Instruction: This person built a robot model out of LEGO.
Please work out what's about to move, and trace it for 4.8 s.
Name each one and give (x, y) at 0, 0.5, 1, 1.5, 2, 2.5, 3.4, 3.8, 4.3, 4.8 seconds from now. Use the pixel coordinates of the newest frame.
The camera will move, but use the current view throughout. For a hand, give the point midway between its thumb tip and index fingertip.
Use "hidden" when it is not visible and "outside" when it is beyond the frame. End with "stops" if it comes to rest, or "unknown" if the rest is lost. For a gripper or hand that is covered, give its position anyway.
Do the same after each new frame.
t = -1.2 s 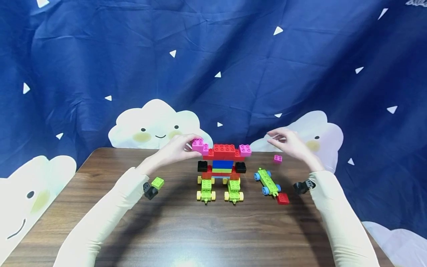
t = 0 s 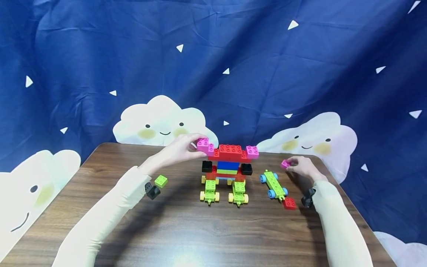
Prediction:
small pink square brick: (286, 164) (286, 168) (286, 168) (283, 161) (275, 150) (269, 145) (262, 146) stops
left hand: (213, 149) (213, 148) (213, 148) (221, 145) (237, 143) (248, 148) (255, 152) stops
right hand: (291, 165) (291, 169) (292, 167) (288, 162) (281, 149) (275, 145) (269, 147) (266, 148) stops

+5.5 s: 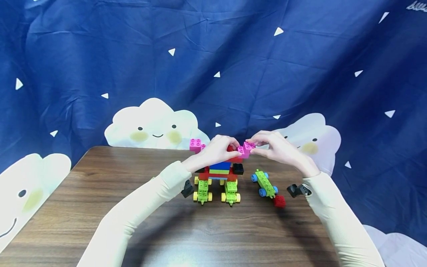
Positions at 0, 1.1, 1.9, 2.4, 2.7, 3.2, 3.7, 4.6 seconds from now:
left hand: (245, 151) (245, 151) (245, 151) (244, 150) (232, 143) (218, 140) (207, 144) (199, 145)
right hand: (254, 148) (254, 148) (253, 148) (253, 148) (253, 147) (253, 147) (254, 148) (282, 176)

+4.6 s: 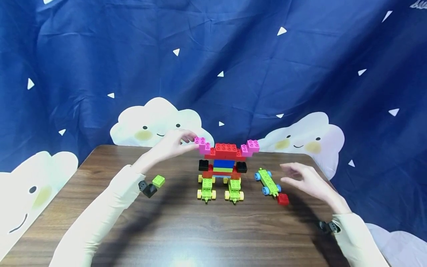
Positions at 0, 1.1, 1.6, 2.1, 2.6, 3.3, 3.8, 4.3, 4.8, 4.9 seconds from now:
small red square brick: (283, 199) (284, 197) (288, 174) (278, 148) (253, 137) (229, 141) (226, 143) stops
right hand: (286, 174) (290, 196) (295, 175) (285, 149) (261, 137) (236, 141) (233, 144) stops

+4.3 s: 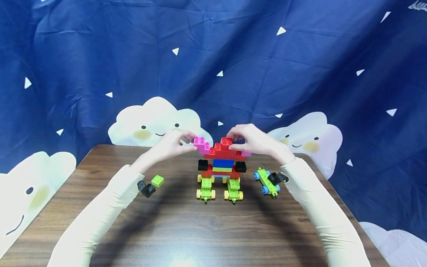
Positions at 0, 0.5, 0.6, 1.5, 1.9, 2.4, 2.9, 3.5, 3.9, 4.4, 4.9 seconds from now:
left hand: (202, 144) (202, 144) (202, 144) (203, 144) (203, 144) (202, 144) (202, 144) (172, 165) (161, 177) (162, 179) (163, 174)

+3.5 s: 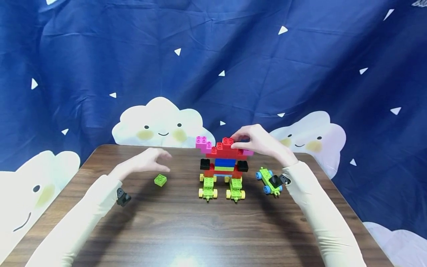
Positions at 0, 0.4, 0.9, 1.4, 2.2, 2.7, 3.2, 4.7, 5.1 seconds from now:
small lime green square brick: (160, 180) (161, 180) (161, 180) (163, 173) (177, 130) (203, 127) (224, 133) (229, 139) (230, 139)
left hand: (175, 164) (164, 177) (164, 179) (166, 173) (179, 131) (206, 127) (226, 133) (232, 139) (235, 138)
right hand: (236, 145) (237, 144) (237, 144) (237, 145) (238, 145) (238, 144) (241, 145) (242, 149) (246, 147)

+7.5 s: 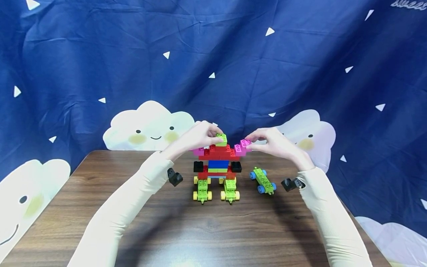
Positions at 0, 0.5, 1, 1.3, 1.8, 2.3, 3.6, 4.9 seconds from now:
lime green car base with blue wheels: (263, 181) (263, 181) (263, 181) (263, 181) (263, 181) (263, 181) (263, 181) (270, 175)
right hand: (252, 144) (252, 144) (254, 144) (254, 144) (255, 145) (262, 146) (266, 177) (272, 172)

